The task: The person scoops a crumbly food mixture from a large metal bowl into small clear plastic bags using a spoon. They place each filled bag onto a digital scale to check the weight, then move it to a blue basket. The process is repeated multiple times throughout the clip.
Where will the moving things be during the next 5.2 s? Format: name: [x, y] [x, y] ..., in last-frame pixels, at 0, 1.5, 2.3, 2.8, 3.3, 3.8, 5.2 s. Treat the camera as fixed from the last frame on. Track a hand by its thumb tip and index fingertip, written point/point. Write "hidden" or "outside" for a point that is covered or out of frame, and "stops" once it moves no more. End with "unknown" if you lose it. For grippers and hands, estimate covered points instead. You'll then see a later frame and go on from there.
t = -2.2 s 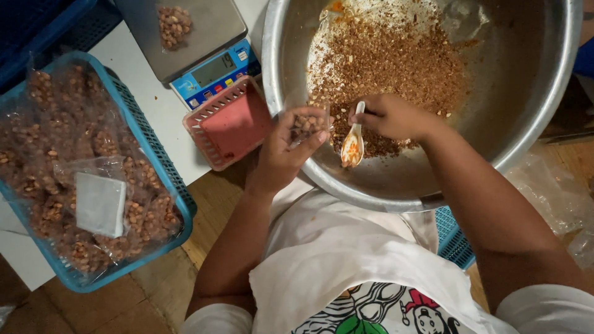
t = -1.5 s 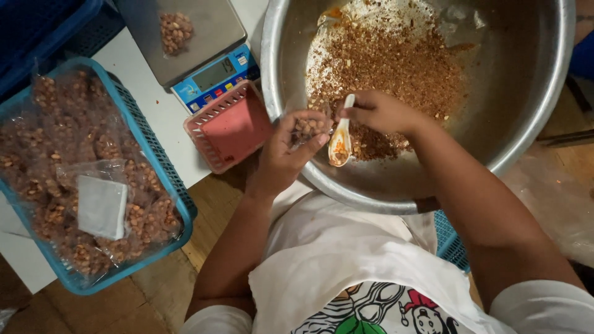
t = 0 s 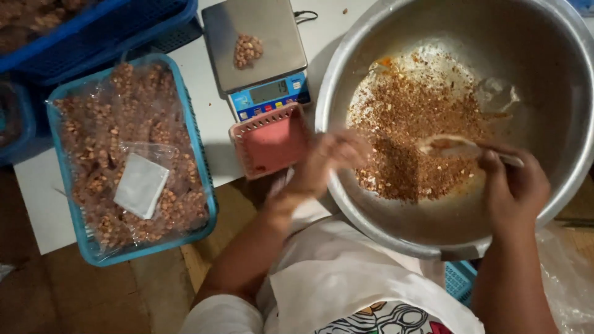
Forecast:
white plastic spoon: [457, 148] hidden hidden [496, 182] [469, 162] [442, 144] [416, 157]
small clear bag of peanuts: [349, 148] [27, 237] [97, 231] hidden hidden hidden hidden
left hand: [349, 146]/[356, 139] outside [120, 236]/[123, 237] [207, 170]/[189, 155] [269, 168]/[277, 142] [289, 123]/[289, 107] [255, 71]/[239, 47]

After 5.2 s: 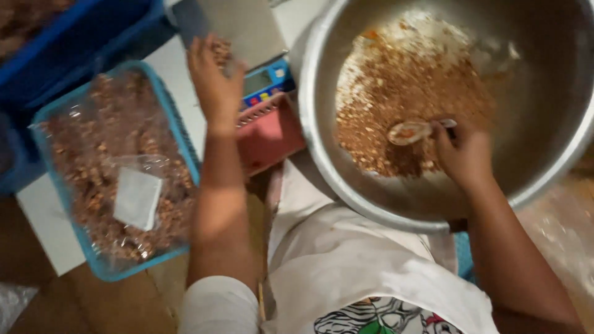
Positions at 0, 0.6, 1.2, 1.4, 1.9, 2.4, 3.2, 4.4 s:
white plastic spoon: [415, 131] [383, 132] [367, 137] [362, 141] [371, 128] [366, 126] [370, 148] [387, 154]
small clear bag of peanuts: [220, 53] [328, 109] [343, 123] stops
left hand: [236, 64]/[216, 41] [339, 115]/[323, 67] [359, 134]/[344, 84] stops
right hand: [435, 125]/[432, 122] [401, 135]/[393, 124] [379, 131]/[376, 124] [375, 134]/[374, 128] [389, 118]/[385, 118] [382, 118]/[376, 117] [386, 136]/[383, 133] [400, 143]/[398, 138]

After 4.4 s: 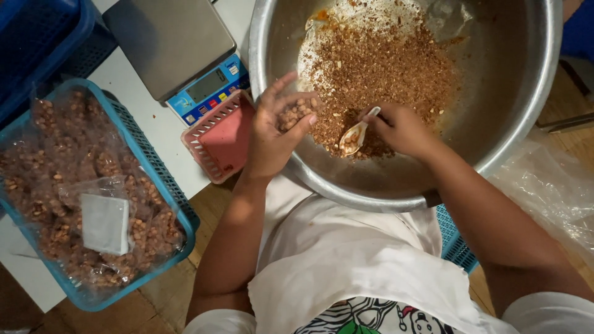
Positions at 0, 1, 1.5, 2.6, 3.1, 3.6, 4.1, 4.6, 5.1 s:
white plastic spoon: [355, 135] [420, 129] [442, 110] [369, 132] [365, 143] [381, 137] [382, 139] [387, 149] [397, 107]
small clear bag of peanuts: [296, 111] [368, 144] [377, 135] [276, 115] [284, 120] [286, 121] [287, 122] [304, 132] [317, 135]
left hand: [315, 118]/[293, 74] [374, 168]/[374, 126] [379, 161]/[378, 115] [260, 105]/[269, 93] [272, 109]/[278, 97] [274, 112]/[280, 98] [276, 113]/[282, 98] [322, 146]/[314, 110] [336, 151]/[330, 112]
right hand: [366, 122]/[363, 118] [457, 129]/[455, 124] [484, 133]/[468, 127] [385, 129]/[376, 122] [380, 132]/[372, 128] [398, 126]/[392, 119] [402, 126]/[392, 123] [408, 125]/[402, 131] [414, 94]/[414, 97]

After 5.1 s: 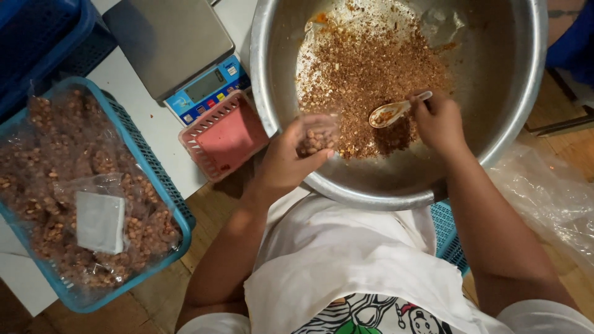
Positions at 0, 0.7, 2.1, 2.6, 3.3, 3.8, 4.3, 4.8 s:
white plastic spoon: [394, 111] [390, 118] [379, 136] [374, 123] [355, 122] [344, 127] [341, 138] [381, 92]
left hand: [336, 152]/[330, 114] [332, 150]/[329, 114] [331, 150]/[327, 116] [331, 150]/[330, 116] [328, 150]/[326, 117] [325, 147]/[321, 114] [321, 147]/[316, 113] [333, 160]/[332, 118]
right hand: [411, 99]/[410, 102] [413, 100]/[410, 106] [399, 118]/[395, 121] [394, 108]/[395, 117] [376, 109]/[372, 108] [360, 116]/[352, 115] [360, 121]/[356, 125] [428, 110]/[419, 109]

